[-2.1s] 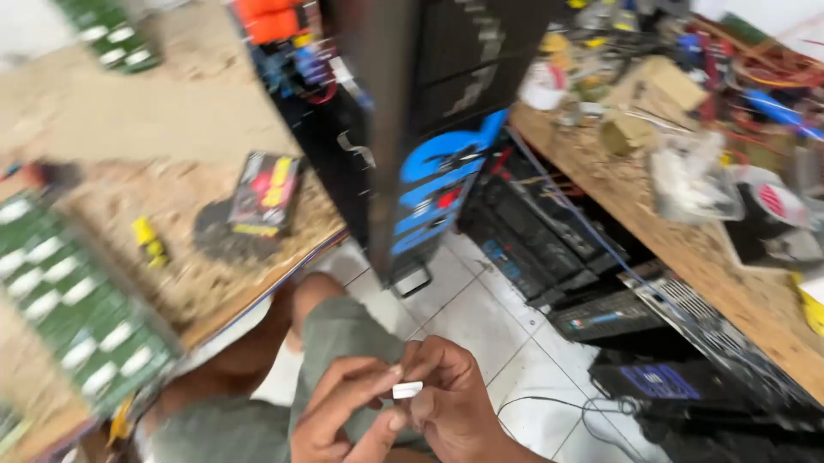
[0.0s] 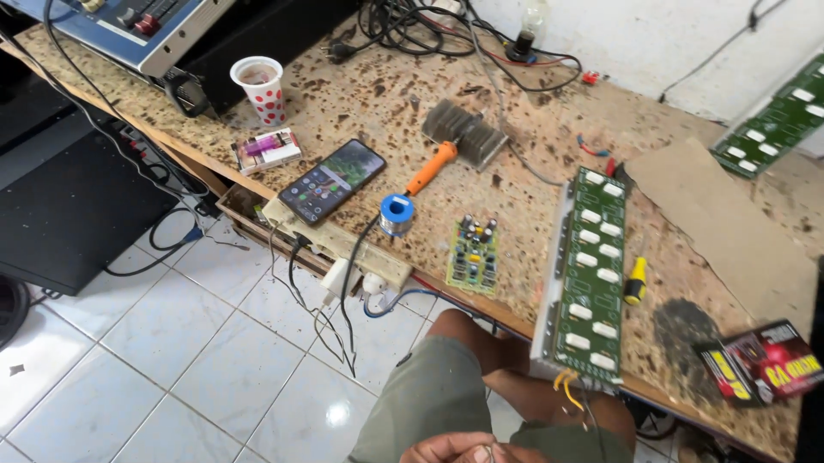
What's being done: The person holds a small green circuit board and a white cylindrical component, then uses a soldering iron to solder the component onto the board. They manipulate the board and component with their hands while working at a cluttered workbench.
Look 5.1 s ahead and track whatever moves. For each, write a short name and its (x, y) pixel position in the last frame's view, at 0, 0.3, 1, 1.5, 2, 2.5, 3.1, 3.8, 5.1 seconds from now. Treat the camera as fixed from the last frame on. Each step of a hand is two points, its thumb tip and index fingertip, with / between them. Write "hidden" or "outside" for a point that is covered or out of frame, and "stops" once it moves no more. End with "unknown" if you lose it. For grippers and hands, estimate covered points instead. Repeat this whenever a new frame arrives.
white ceramic resistor: hidden (451, 410) (452, 402) (495, 461) outside outside outside outside outside
left hand: (491, 447)/(498, 441) (448, 401)/(454, 395) (443, 401)/(454, 396) (480, 450)/(493, 448) (495, 461)/(506, 447) outside/(509, 462) outside outside (476, 272)/(471, 260)

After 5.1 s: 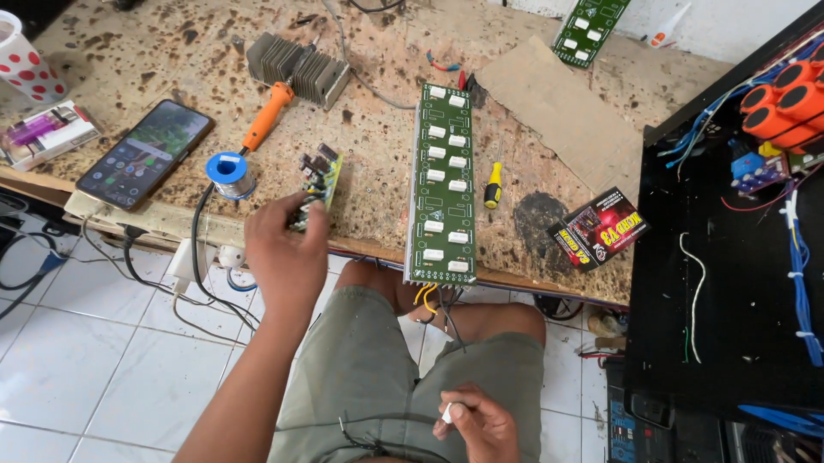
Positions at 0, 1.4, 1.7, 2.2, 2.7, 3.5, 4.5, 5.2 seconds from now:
white ceramic resistor: (449, 413) (479, 420) (487, 412) (502, 425) (492, 444) (461, 443) stops
small green circuit board: (317, 189) (402, 434) (397, 433) (401, 444) (399, 456) (403, 437) (411, 448) (415, 452)
left hand: (313, 210)/(308, 199) (379, 412)/(443, 431) (374, 409)/(437, 429) (376, 422)/(449, 399) (382, 436)/(444, 396) (432, 445)/(400, 410) outside/(411, 422) outside/(442, 433)
right hand: (455, 406)/(443, 400) (487, 417)/(470, 412) (495, 412)/(483, 395) (503, 443)/(501, 403) (489, 457)/(486, 425) (453, 453)/(458, 434) (453, 460)/(457, 438) (459, 454)/(461, 439)

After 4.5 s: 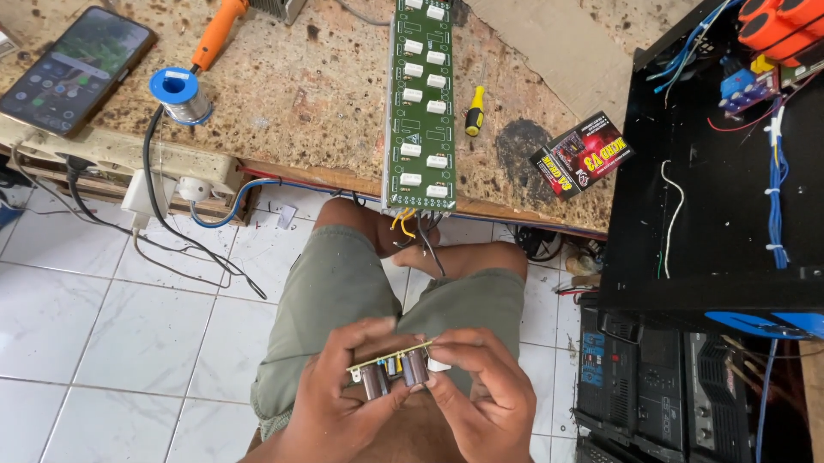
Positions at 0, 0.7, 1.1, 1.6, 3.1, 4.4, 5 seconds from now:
white ceramic resistor: (438, 364) (440, 359) hidden hidden (485, 278) (474, 169) (468, 173)
small green circuit board: (391, 364) (394, 367) (399, 383) (389, 363) (417, 229) (439, 120) (442, 120)
left hand: (413, 380)/(389, 338) (419, 404)/(420, 347) (432, 423)/(426, 359) (394, 436)/(422, 416) (441, 294)/(450, 292) (440, 151)/(457, 142) (453, 142)/(479, 108)
right hand: (432, 371)/(436, 351) (438, 365)/(440, 351) (435, 376)/(446, 377) (431, 396)/(455, 393) (478, 295)/(500, 270) (468, 177)/(475, 158) (463, 182)/(468, 163)

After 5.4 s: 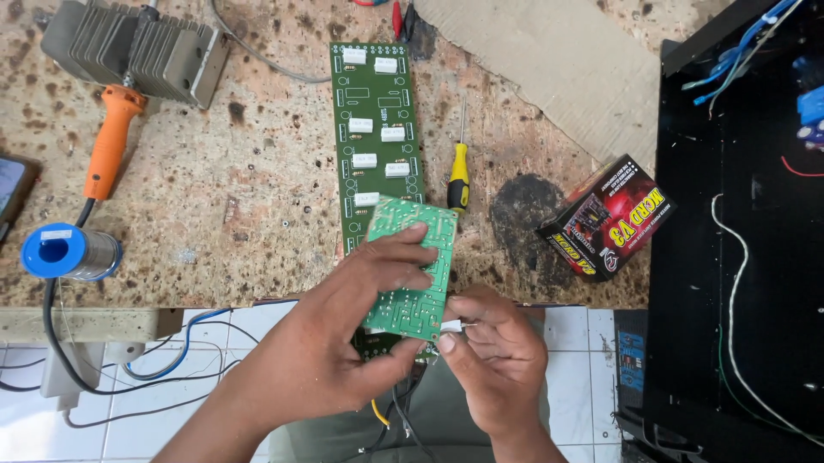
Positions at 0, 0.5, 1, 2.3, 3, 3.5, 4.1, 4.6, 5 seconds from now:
white ceramic resistor: (452, 327) (460, 403) outside outside outside outside outside outside outside
small green circuit board: (408, 269) (410, 329) outside outside outside outside outside outside outside
left hand: (419, 340)/(431, 289) (417, 434)/(408, 375) outside outside (383, 452)/(438, 446) outside outside outside outside
right hand: (447, 338)/(456, 305) (453, 420)/(484, 370) outside outside outside outside outside outside outside

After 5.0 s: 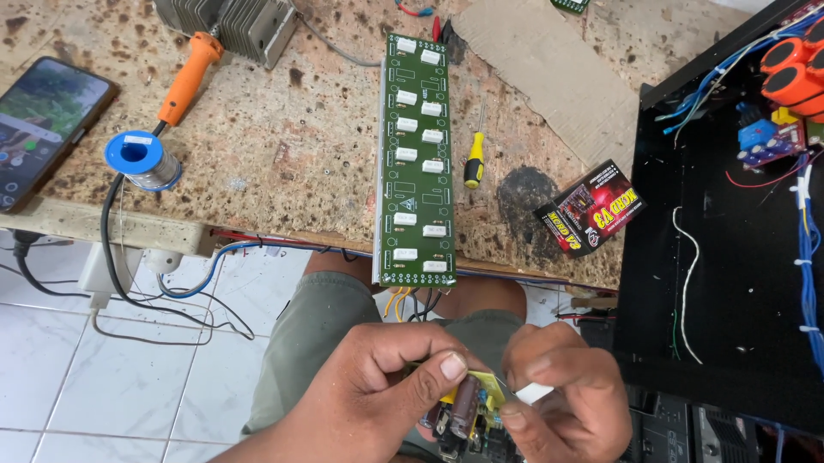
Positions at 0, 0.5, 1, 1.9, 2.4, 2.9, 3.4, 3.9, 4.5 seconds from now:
white ceramic resistor: (534, 392) (552, 365) (567, 342) (494, 375) (500, 392) hidden hidden hidden hidden
small green circuit board: (471, 412) (468, 389) (474, 381) (465, 372) (478, 372) (492, 362) (443, 243) (429, 221) (439, 212)
left hand: (461, 359)/(488, 382) (440, 332)/(459, 369) (438, 324)/(460, 359) (449, 332)/(475, 337) (469, 364)/(493, 351) (500, 387)/(515, 364) (469, 309)/(470, 286) (449, 275)/(453, 257) (452, 260)/(474, 215)
right hand: (510, 404)/(540, 372) (554, 367)/(554, 337) (565, 364)/(571, 322) (502, 383)/(501, 367) (510, 407)/(507, 378) (541, 425)/(534, 406) (485, 300)/(488, 297) (469, 279)/(469, 271) (471, 278)/(473, 269)

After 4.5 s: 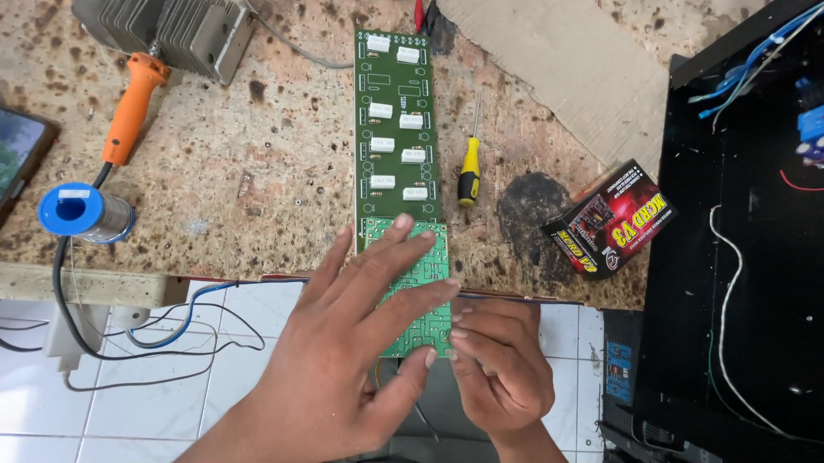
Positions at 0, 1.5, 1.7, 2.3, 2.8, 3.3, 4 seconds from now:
white ceramic resistor: hidden (455, 313) (456, 314) (455, 315) (456, 315) (458, 342) (442, 350)
left hand: (426, 349)/(450, 292) (442, 324)/(446, 324) (435, 320)/(451, 317) (435, 358)/(445, 341) (434, 364)/(441, 334) (427, 378)/(440, 322) (107, 202)/(73, 169)
right hand: (458, 347)/(460, 336) (460, 342)/(457, 332) (460, 342)/(458, 331) (461, 344)/(459, 330) (462, 345)/(458, 329) (463, 357)/(474, 317) (499, 381)/(508, 332)

